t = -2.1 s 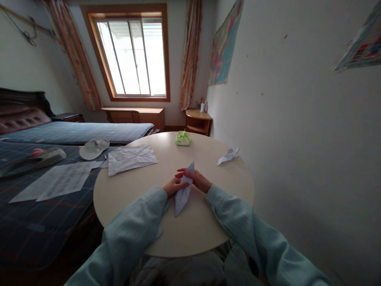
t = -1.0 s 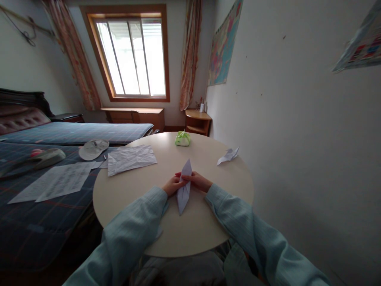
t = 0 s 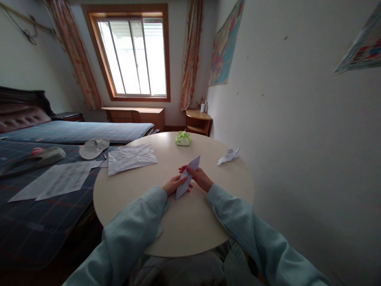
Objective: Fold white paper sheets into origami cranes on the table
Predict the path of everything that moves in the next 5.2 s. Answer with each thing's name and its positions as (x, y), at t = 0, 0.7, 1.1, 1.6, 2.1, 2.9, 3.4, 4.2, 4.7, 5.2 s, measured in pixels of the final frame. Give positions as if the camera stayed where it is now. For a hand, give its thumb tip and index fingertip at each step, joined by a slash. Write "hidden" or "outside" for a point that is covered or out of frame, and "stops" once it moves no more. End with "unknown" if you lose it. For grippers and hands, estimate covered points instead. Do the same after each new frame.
folded white origami paper: (188, 177) (181, 171) (182, 172) (183, 170) (187, 168) (188, 167) (188, 167) (189, 167) (186, 170) (184, 172)
left hand: (188, 178)/(189, 180) (183, 172)/(184, 175) (184, 172)/(185, 175) (183, 173)/(186, 176) (183, 175)/(187, 170) (182, 176)/(186, 168) (183, 176)/(187, 170) (182, 174)/(186, 169) (181, 170)/(182, 171) (181, 170)/(180, 173)
right hand: (187, 168)/(183, 168) (184, 171)/(187, 173) (184, 171)/(188, 173) (184, 172)/(186, 177) (183, 173)/(185, 177) (184, 173)/(187, 178) (185, 171)/(187, 178) (185, 172)/(186, 177) (185, 172)/(185, 172) (184, 173)/(185, 174)

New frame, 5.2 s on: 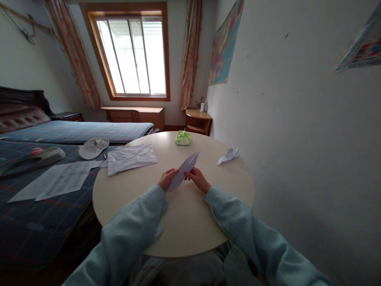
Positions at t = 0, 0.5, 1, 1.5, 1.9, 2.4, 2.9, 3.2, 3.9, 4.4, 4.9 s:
left hand: (180, 170)/(179, 173) (182, 173)/(181, 172) (181, 172)/(177, 175) (181, 172)/(180, 172) (180, 173)/(181, 169) (185, 176)/(185, 168) (181, 172)/(181, 172) (180, 171)/(180, 172) (181, 171)/(180, 169) (180, 171)/(176, 169) (184, 175)/(179, 174)

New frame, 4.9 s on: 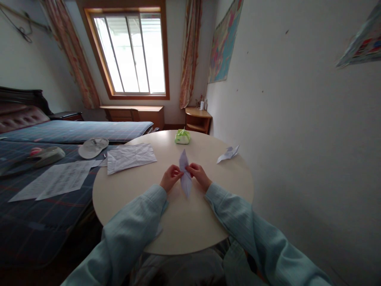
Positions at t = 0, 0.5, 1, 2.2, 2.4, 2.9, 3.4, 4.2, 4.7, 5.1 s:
folded white origami paper: (185, 172) (184, 171) (183, 159) (180, 163) (179, 163) (179, 164) (179, 171) (175, 174) stops
left hand: (184, 173)/(179, 172) (183, 174)/(182, 168) (180, 171)/(181, 166) (185, 173)/(184, 177) (183, 171)/(181, 178) (185, 173)/(182, 180) (181, 170)/(178, 181) (176, 167)/(175, 176) stops
right hand: (185, 167)/(189, 171) (186, 167)/(189, 171) (187, 166)/(186, 169) (186, 169)/(190, 167) (185, 170)/(188, 167) (185, 169)/(184, 170) (183, 173)/(184, 174) (181, 174)/(181, 177) (182, 173)/(182, 176) (180, 179)/(179, 182)

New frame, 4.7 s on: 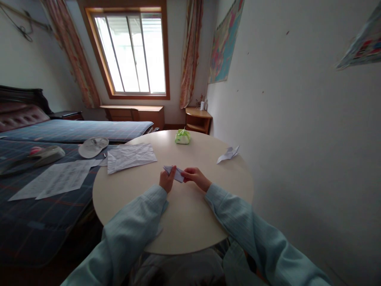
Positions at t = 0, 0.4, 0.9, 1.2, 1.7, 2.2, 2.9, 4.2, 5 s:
folded white origami paper: (175, 173) (174, 172) (176, 172) (175, 171) (178, 172) (177, 172) (175, 170) (177, 165) (174, 165)
left hand: (175, 167)/(175, 175) (174, 166)/(174, 174) (177, 167)/(176, 175) (177, 167)/(174, 178) (180, 170)/(178, 179) (180, 169)/(179, 178) (177, 167)/(176, 176) (183, 171)/(179, 172) (183, 172)/(180, 174)
right hand: (182, 173)/(182, 176) (180, 179)/(179, 182) (181, 178)/(181, 180) (181, 176)/(181, 179) (181, 175)/(181, 180) (184, 170)/(185, 173) (182, 175)/(183, 176) (186, 168)/(187, 166) (182, 173)/(184, 172)

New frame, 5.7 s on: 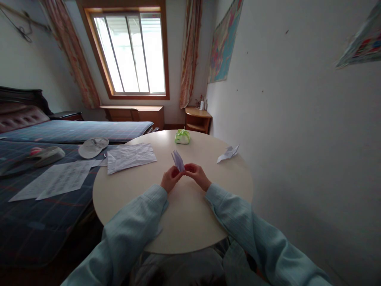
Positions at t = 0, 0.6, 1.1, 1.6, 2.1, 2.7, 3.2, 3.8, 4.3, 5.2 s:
folded white origami paper: (179, 163) (180, 163) (181, 162) (181, 162) (180, 163) (179, 167) (183, 170) (186, 171) (185, 175) (181, 163)
left hand: (184, 173)/(180, 174) (182, 172)/(182, 170) (181, 170)/(175, 166) (184, 171)/(183, 175) (183, 172)/(180, 175) (182, 170)/(180, 170) (182, 175)/(184, 173) (185, 175)/(186, 175) (185, 178)/(184, 180) (182, 170)/(181, 171)

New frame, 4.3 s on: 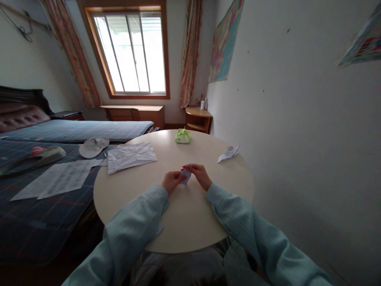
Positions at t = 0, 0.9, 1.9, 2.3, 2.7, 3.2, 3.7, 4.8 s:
folded white origami paper: (186, 175) (182, 163) (183, 161) (183, 165) (183, 165) (182, 164) (186, 169) (185, 168)
left hand: (186, 177)/(185, 180) (182, 170)/(181, 171) (180, 168)/(178, 172) (175, 164)/(179, 175) (175, 164)/(177, 173) (178, 168)/(175, 167) (180, 170)/(179, 169) (180, 172)/(180, 172)

